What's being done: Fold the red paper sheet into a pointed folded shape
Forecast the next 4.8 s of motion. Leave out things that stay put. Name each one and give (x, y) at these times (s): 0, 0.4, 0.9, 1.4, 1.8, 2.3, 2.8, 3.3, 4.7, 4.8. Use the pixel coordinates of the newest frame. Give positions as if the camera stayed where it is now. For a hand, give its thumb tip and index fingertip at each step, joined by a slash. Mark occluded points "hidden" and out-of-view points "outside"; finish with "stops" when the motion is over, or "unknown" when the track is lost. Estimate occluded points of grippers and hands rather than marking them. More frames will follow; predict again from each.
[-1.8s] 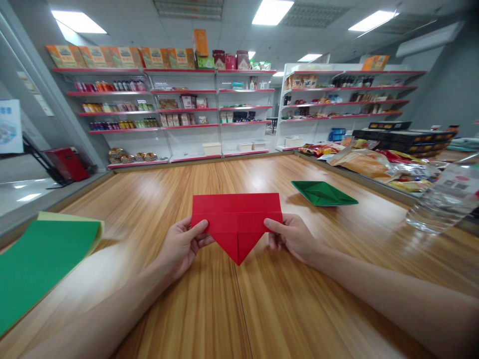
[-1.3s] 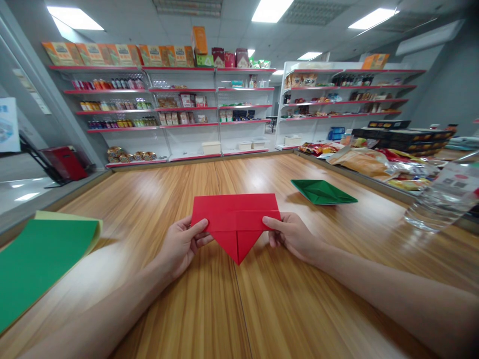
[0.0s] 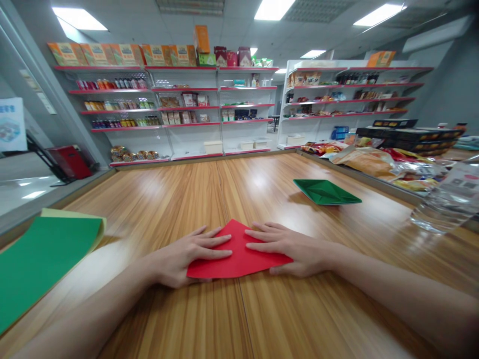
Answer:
red folded paper sheet: (237, 253) (236, 242) (236, 244) (235, 237) (236, 237) (237, 262) (223, 290) (236, 234) (240, 247) (240, 248)
left hand: (206, 283)/(234, 255) (207, 262)/(228, 246) (209, 273)/(234, 251) (220, 258)/(231, 248) (218, 250)/(211, 259) (230, 280)/(226, 285) (242, 274)/(223, 287) (222, 256)/(237, 258) (224, 253)/(230, 257) (224, 253)/(231, 256)
right hand: (274, 273)/(248, 247) (273, 256)/(252, 248) (277, 253)/(251, 244) (265, 258)/(249, 248) (263, 242)/(259, 250) (256, 260)/(256, 265) (254, 257)/(257, 259) (262, 243)/(256, 242) unknown

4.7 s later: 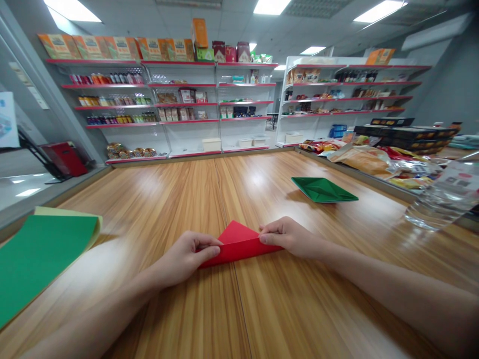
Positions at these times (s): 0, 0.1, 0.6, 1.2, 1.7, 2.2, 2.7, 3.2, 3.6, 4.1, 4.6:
red folded paper sheet: (238, 244) (239, 245) (237, 241) (237, 244) (237, 246) (237, 244) (235, 235) (234, 228) (234, 217) (233, 213) (237, 215)
left hand: (222, 250)/(229, 254) (222, 250)/(229, 253) (222, 261)/(234, 257) (219, 250)/(227, 238) (221, 254)/(226, 254) (221, 252)/(222, 253) (214, 252)/(226, 242) (212, 227)/(217, 230) (206, 213)/(210, 215) (209, 215)/(214, 215) (210, 216)/(216, 221)

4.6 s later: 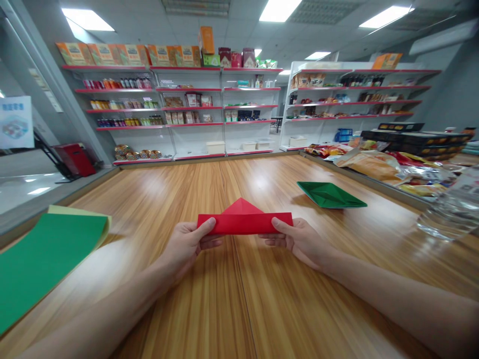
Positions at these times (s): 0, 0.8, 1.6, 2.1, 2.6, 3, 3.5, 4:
red folded paper sheet: (243, 219) (245, 225) (239, 273) (249, 300) (247, 307) (248, 307) (250, 312) (251, 313)
left hand: (216, 219)/(222, 225) (223, 232)/(229, 241) (253, 257)/(245, 269) (263, 264)/(275, 290) (262, 269)/(283, 297) (261, 263)/(282, 288) (264, 272)/(270, 303) (266, 274)/(282, 291)
right hand: (274, 220)/(263, 221) (277, 214)/(271, 218) (262, 234)/(254, 248) (253, 259)/(260, 292) (255, 263)/(267, 295) (256, 259)/(269, 289) (257, 263)/(269, 292) (259, 256)/(267, 290)

